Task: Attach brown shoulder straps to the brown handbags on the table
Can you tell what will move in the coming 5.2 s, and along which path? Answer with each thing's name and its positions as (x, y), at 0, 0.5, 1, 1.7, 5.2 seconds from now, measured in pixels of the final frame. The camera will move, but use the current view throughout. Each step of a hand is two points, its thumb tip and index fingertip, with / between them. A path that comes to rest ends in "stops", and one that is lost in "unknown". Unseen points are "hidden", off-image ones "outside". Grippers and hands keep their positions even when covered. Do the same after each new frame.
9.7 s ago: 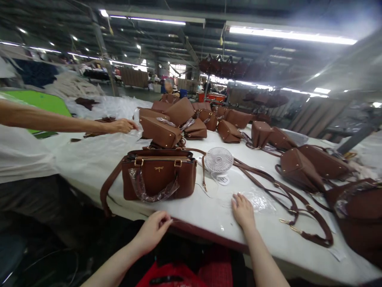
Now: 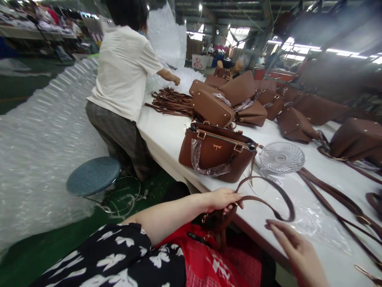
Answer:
brown shoulder strap with gold hardware: (263, 187) (235, 196) (246, 237) (276, 244) (267, 242)
left hand: (247, 196)/(243, 211) (237, 175)/(240, 188) (240, 227)/(243, 231) (237, 218)/(226, 229) (219, 223)/(214, 215)

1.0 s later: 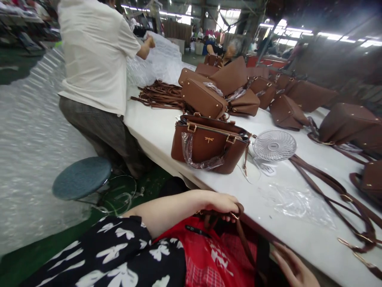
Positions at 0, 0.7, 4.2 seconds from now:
brown shoulder strap with gold hardware: (241, 227) (269, 231) (260, 229)
left hand: (234, 218)/(237, 221) (232, 210)/(221, 221) (214, 215)/(209, 208)
right hand: (272, 251)/(270, 245) (292, 226)/(279, 222) (304, 242)/(301, 242)

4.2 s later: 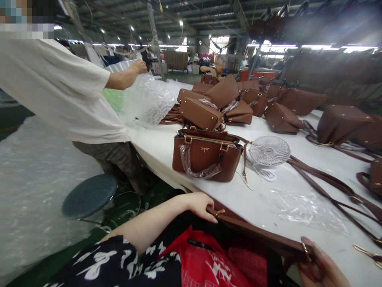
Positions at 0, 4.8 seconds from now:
brown shoulder strap with gold hardware: (263, 235) (319, 268)
left hand: (216, 223)/(211, 217) (282, 265)/(271, 264)
right hand: (308, 246)/(307, 247) (294, 265)/(279, 245)

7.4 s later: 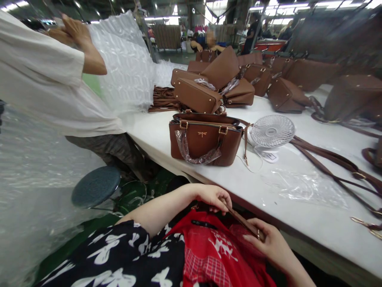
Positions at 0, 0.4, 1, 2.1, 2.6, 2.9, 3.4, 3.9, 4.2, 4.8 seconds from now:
brown shoulder strap with gold hardware: (244, 222) (249, 218) (255, 215) (225, 143) (205, 117) (197, 118) (180, 121) (193, 116) (197, 116) (198, 115)
left hand: (232, 214)/(230, 210) (233, 213)/(224, 216) (233, 201)/(232, 212) (184, 140)/(192, 144) (174, 120)/(178, 122) (170, 118)/(176, 121) (167, 118)/(172, 120) (163, 118)/(168, 123) (169, 125)/(171, 129) (166, 125)/(169, 128)
right hand: (246, 231)/(245, 226) (260, 225)/(264, 223) (269, 225)/(272, 222) unknown

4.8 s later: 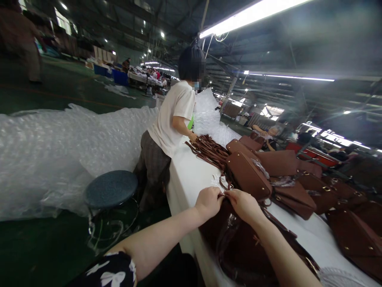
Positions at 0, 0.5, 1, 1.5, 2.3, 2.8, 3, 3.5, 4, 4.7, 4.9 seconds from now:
brown shoulder strap with gold hardware: (273, 222) (278, 224) (297, 237) (271, 227) (260, 217) (260, 222) (262, 222) (261, 222) (255, 216) (247, 209) (246, 210)
left hand: (223, 197)/(222, 199) (227, 199)/(228, 197) outside (238, 203)/(241, 204) (228, 202)/(235, 202) (234, 202)/(229, 201) (236, 200)/(231, 201) (230, 201)/(231, 196) (228, 198)/(228, 194) (222, 196)/(224, 198) (223, 196)/(224, 198)
right hand: (229, 195)/(223, 195) (305, 240)/(302, 240) outside (288, 248)/(280, 250) (241, 194)/(244, 201) (240, 197)/(238, 202) (240, 196)/(239, 202) (238, 195)/(235, 196) (236, 188)/(235, 196) (237, 193)/(233, 197) (236, 194)/(233, 196)

